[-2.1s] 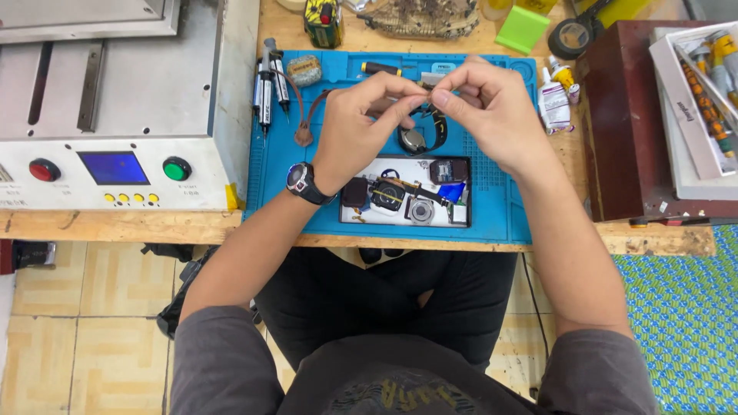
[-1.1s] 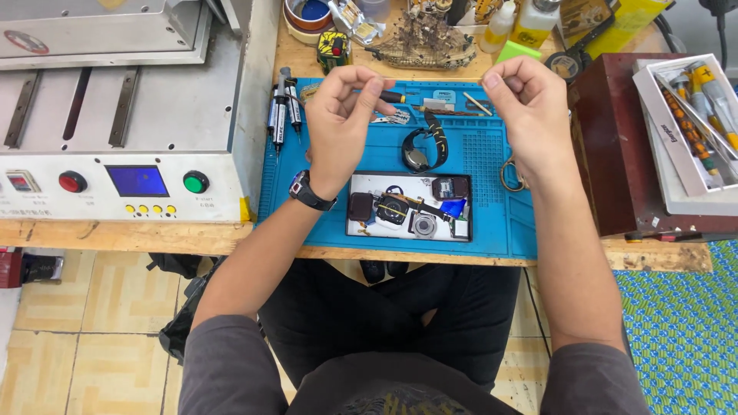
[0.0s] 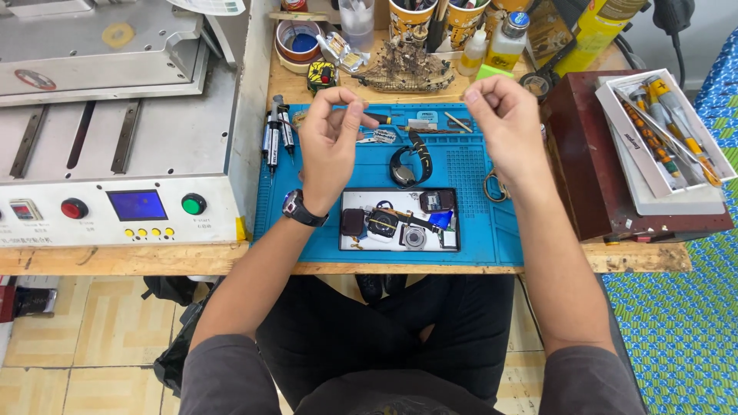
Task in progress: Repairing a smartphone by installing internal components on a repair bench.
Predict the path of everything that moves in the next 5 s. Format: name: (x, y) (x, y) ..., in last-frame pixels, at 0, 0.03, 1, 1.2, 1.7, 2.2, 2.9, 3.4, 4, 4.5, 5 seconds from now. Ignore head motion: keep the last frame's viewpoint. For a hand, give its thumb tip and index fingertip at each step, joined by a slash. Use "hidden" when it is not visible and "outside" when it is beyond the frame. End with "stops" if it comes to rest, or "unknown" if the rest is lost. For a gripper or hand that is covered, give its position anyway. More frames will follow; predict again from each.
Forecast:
thin yellow elastic band: (415, 100) (413, 101) (412, 137) (412, 139) (411, 136) (406, 127) (412, 135) (404, 138) (393, 178) (407, 132) (413, 145)
left hand: (360, 104)/(358, 105) (356, 103)/(355, 103) (405, 137)/(408, 132) (405, 138)/(410, 134) (402, 133)/(408, 130) (390, 123)/(396, 121) (401, 138)/(406, 130) (395, 140)/(399, 138) (404, 153)/(410, 175) (396, 132)/(400, 125) (406, 146)/(412, 141)
right hand: (467, 93)/(464, 97) (467, 93)/(464, 96) (418, 135)/(403, 121) (417, 138)/(403, 108) (417, 140)/(410, 129) (421, 130)/(413, 122) (418, 132)/(415, 118) (411, 136)/(405, 130) (394, 173)/(389, 171) (419, 134)/(415, 130) (419, 147)/(419, 149)

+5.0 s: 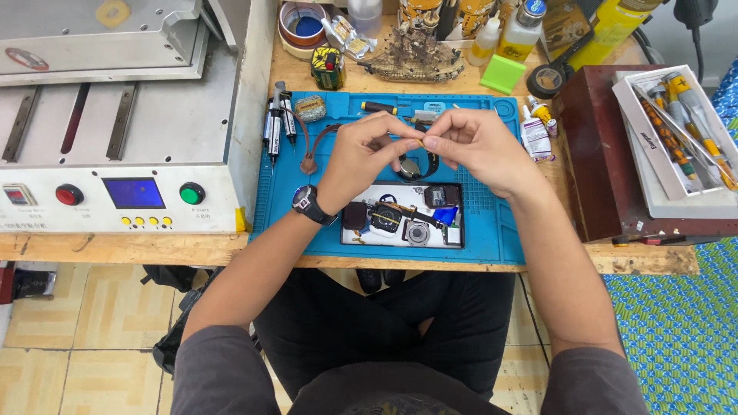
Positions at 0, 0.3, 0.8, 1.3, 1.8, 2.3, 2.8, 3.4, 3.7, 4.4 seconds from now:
left hand: (414, 140)/(421, 135) (418, 150)/(422, 145) (417, 141)/(419, 136) (415, 142)/(416, 134) (412, 139)/(412, 123) (414, 140)/(416, 132) (414, 142)/(417, 135) stops

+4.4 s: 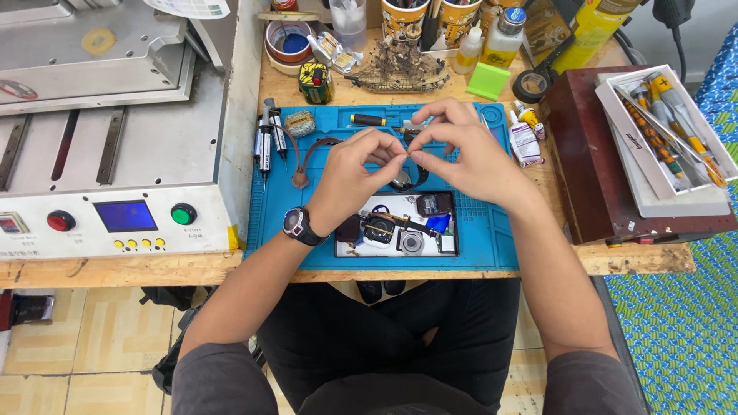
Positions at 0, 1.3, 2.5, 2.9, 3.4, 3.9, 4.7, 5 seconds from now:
right hand: (417, 158)/(412, 154) (409, 149)/(406, 145) (413, 153)/(407, 150) (412, 150)/(407, 147) (414, 144)/(406, 133) (415, 143)/(411, 134) (412, 156)/(408, 151) (412, 156)/(410, 153)

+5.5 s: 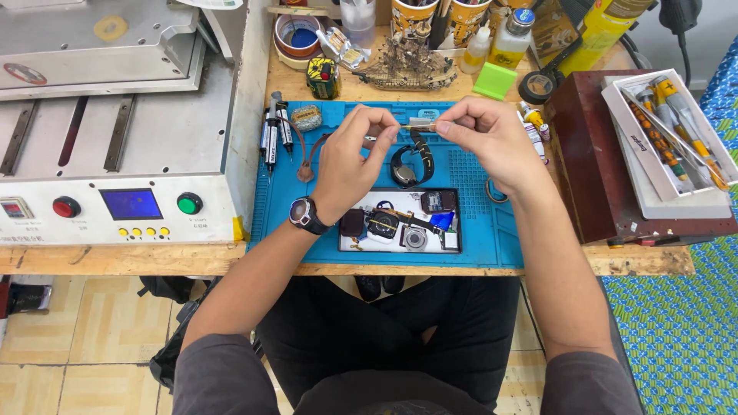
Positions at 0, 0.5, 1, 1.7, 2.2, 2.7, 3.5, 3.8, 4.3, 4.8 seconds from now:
thin yellow elastic band: (417, 126) (414, 114) (421, 114) (416, 145) (429, 122) (423, 122) (430, 121) (425, 141) (415, 145) (407, 127)
left hand: (391, 128)/(393, 128) (372, 113)/(377, 117) (384, 119)/(387, 121) (411, 148)/(419, 133) (402, 136)/(405, 136) (396, 132)/(396, 132) (405, 143)/(404, 144) (402, 144)/(409, 116) (411, 155)/(419, 141) (395, 129)/(406, 127)
right hand: (434, 125)/(433, 121) (448, 113)/(448, 107) (453, 110)/(453, 105) (416, 149)/(415, 153) (451, 106)/(450, 106) (444, 112)/(447, 116) (477, 97)/(468, 83) (465, 122)/(449, 120) (441, 138)/(421, 142) (423, 134)/(415, 120)

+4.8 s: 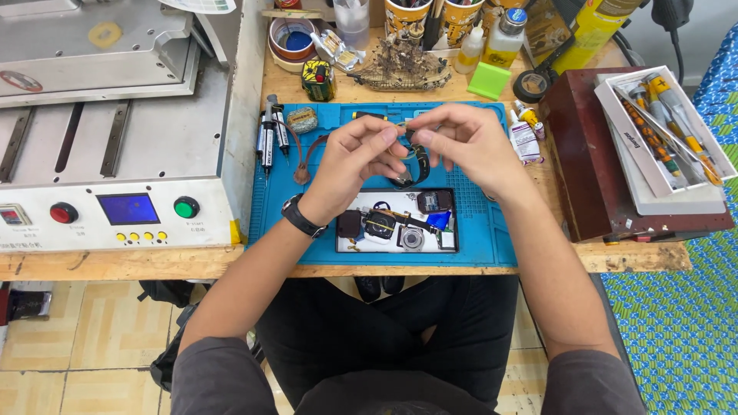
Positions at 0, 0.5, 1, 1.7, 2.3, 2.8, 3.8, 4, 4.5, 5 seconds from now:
thin yellow elastic band: (405, 129) (411, 154) (445, 135) (484, 105) hidden hidden (458, 125) (467, 97) (453, 129) (442, 158)
black wristwatch with yellow-marked strap: (409, 168) (409, 168) (409, 168) (409, 168) (409, 168) (409, 168) (409, 168) (409, 168) (409, 168) (401, 152)
left hand: (392, 132)/(403, 130) (405, 148)/(415, 149) (419, 160)/(425, 161) (392, 141)/(393, 143) (331, 129)/(334, 127) (315, 124)/(310, 113) (311, 104)/(309, 95) (336, 104)/(335, 103) (435, 131)/(404, 160) (410, 152)/(409, 125)
right hand: (420, 136)/(412, 122) (414, 144)/(413, 137) (506, 72)/(503, 79) (474, 89)/(478, 97) (462, 163)/(466, 167) (468, 162)/(472, 166) (453, 118)/(455, 125) (453, 95)/(454, 104) (447, 120)/(443, 122) (428, 122)/(427, 126)

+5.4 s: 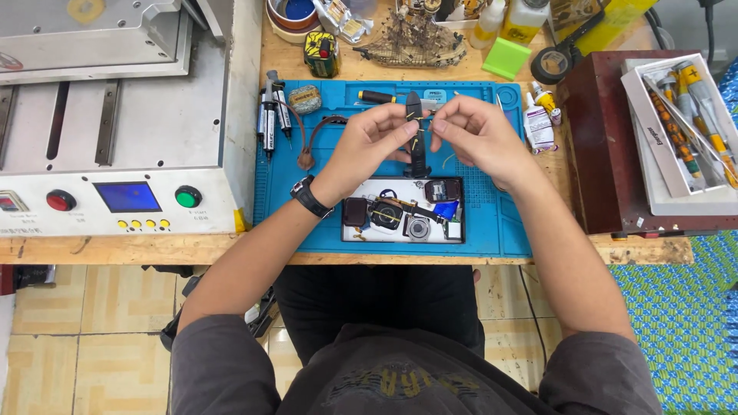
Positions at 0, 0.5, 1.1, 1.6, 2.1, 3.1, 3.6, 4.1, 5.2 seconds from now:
thin yellow elastic band: (447, 158) (448, 128) (438, 133) (425, 136) (422, 133) (413, 139) (425, 130) stops
black wristwatch with yellow-marked strap: (415, 136) (406, 151) (427, 157) stops
left hand: (417, 124)/(426, 111) (411, 122)/(413, 117) (429, 142)/(430, 133) (420, 138)/(422, 128) (413, 132)/(417, 125) (414, 140)/(416, 136) (412, 132)/(422, 125) (413, 133)/(425, 131) (419, 136)/(426, 133)
right hand: (432, 121)/(430, 126) (467, 96)/(459, 102) (444, 114)/(436, 114) (426, 133)/(426, 122) (428, 137)/(425, 130) (418, 138)/(408, 141) (430, 126)/(427, 131) (431, 133)/(428, 137) (430, 135)/(427, 141)

